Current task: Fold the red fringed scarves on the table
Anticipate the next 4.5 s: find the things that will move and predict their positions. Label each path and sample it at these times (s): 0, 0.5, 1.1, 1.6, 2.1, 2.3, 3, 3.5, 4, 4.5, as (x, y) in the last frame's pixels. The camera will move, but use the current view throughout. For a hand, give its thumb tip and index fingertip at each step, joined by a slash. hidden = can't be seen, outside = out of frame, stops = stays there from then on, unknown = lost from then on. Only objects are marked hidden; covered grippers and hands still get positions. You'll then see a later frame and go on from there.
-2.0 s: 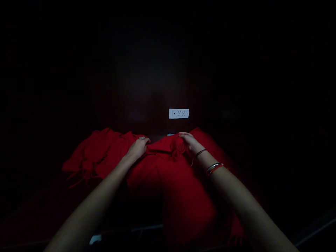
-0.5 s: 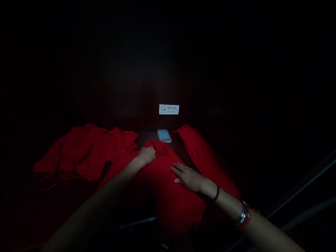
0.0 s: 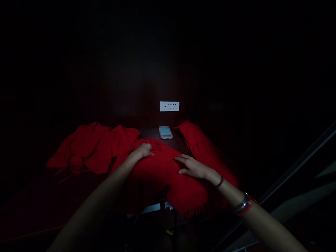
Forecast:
red fringed scarf: (160, 175) (160, 171) (161, 173) (160, 173) (158, 175) (158, 173) (165, 175) (165, 173) (169, 171) (173, 172)
left hand: (153, 154)/(151, 152) (157, 145)/(156, 147) (156, 150)/(156, 147) (158, 158)/(158, 144) (159, 156)/(158, 146) (157, 150)/(158, 142) (163, 151)/(164, 143) (153, 149)/(154, 146) stops
right hand: (178, 171)/(173, 158) (176, 159)/(172, 157) (173, 157)/(173, 156) (170, 155)/(164, 151) (165, 158)/(163, 155) (162, 156)/(161, 154) (184, 163)/(182, 158) (200, 163)/(200, 164) (188, 166)/(182, 158) (216, 168)/(210, 168)

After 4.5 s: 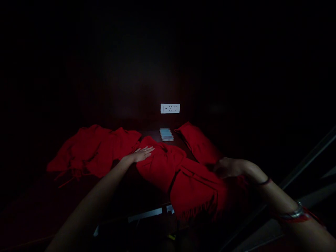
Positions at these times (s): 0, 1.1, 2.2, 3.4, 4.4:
left hand: (152, 154)/(155, 149) (153, 156)/(153, 155) (160, 152)/(161, 154) (157, 155)/(162, 152) (151, 152)/(150, 153)
right hand: (219, 171)/(213, 170) (187, 165)/(181, 156) (192, 174)/(186, 171) (162, 146)/(160, 145) (186, 175)/(180, 162)

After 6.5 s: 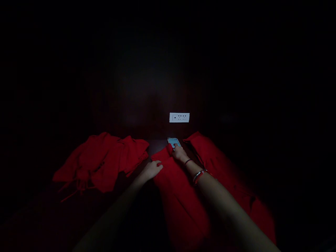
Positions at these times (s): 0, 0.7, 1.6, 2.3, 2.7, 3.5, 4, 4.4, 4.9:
red fringed scarf: (180, 193) (182, 198) (189, 199) (190, 201) (181, 196) (176, 196) (183, 202) (171, 207) (170, 202)
left hand: (161, 166)/(163, 164) (160, 163)/(165, 163) (179, 204)/(178, 188) (171, 175)/(173, 169) (165, 169)/(166, 175) (166, 184)/(165, 182) (163, 185)/(168, 185) (158, 183)/(165, 188) (159, 202)/(155, 178)
right hand: (173, 152)/(174, 146) (176, 166)/(174, 160) (193, 176)/(190, 168) (199, 177)/(195, 170) (186, 180)/(180, 176) unknown

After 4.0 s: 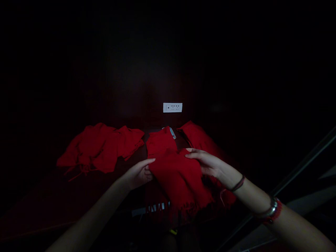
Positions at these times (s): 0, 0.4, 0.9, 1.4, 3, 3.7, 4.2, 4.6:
red fringed scarf: (172, 174) (162, 177) (162, 176) (166, 175) (165, 177) stops
left hand: (156, 163)/(161, 163) (152, 161)/(158, 166) (153, 176)/(150, 160) (156, 154)/(156, 154) (147, 158)/(151, 157) (153, 172)/(155, 162) unknown
right hand: (185, 158)/(179, 150) (185, 179)/(175, 162) (179, 171)/(176, 160) (175, 159)/(173, 151) (177, 152)/(176, 148) (186, 165)/(182, 161) (186, 178)/(174, 179) (188, 187)/(183, 184)

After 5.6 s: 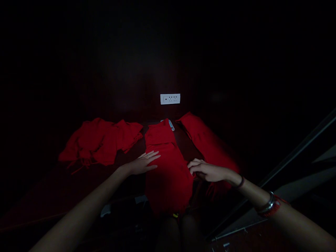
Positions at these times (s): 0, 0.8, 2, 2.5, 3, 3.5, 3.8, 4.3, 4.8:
left hand: (157, 167)/(160, 156) (159, 164)/(162, 156) (167, 163)/(165, 151) (160, 164)/(158, 154) (148, 160)/(146, 152) (154, 168)/(154, 161) (153, 169)/(155, 162) (153, 173)/(152, 164) (152, 162)/(152, 160)
right hand: (201, 175)/(192, 180) (210, 168)/(206, 179) (177, 142)/(174, 142) (183, 155)/(180, 151) (182, 160)/(179, 153) (184, 167)/(182, 155) (186, 165)/(181, 157) (193, 176)/(185, 162) (182, 156)/(179, 148)

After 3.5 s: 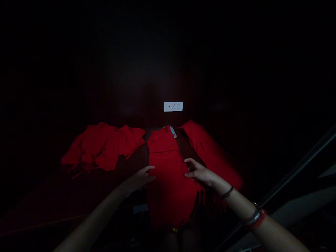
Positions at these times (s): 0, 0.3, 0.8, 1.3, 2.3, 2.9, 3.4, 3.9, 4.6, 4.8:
left hand: (156, 176)/(155, 169) (155, 176)/(156, 169) (154, 181)/(153, 172) (153, 170)/(153, 167) (151, 176)/(154, 171) (150, 161)/(151, 158) (162, 169)/(164, 160) (165, 167)/(165, 158) (163, 171)/(160, 159) (163, 180)/(162, 166)
right hand: (186, 175)/(184, 163) (188, 174)/(183, 165) (195, 186)/(187, 170) (183, 164)/(181, 156) (183, 164)/(180, 158) (184, 160)/(177, 158) (181, 159)/(176, 153) (176, 158)/(172, 155) (177, 164)/(175, 157) (179, 173)/(178, 162)

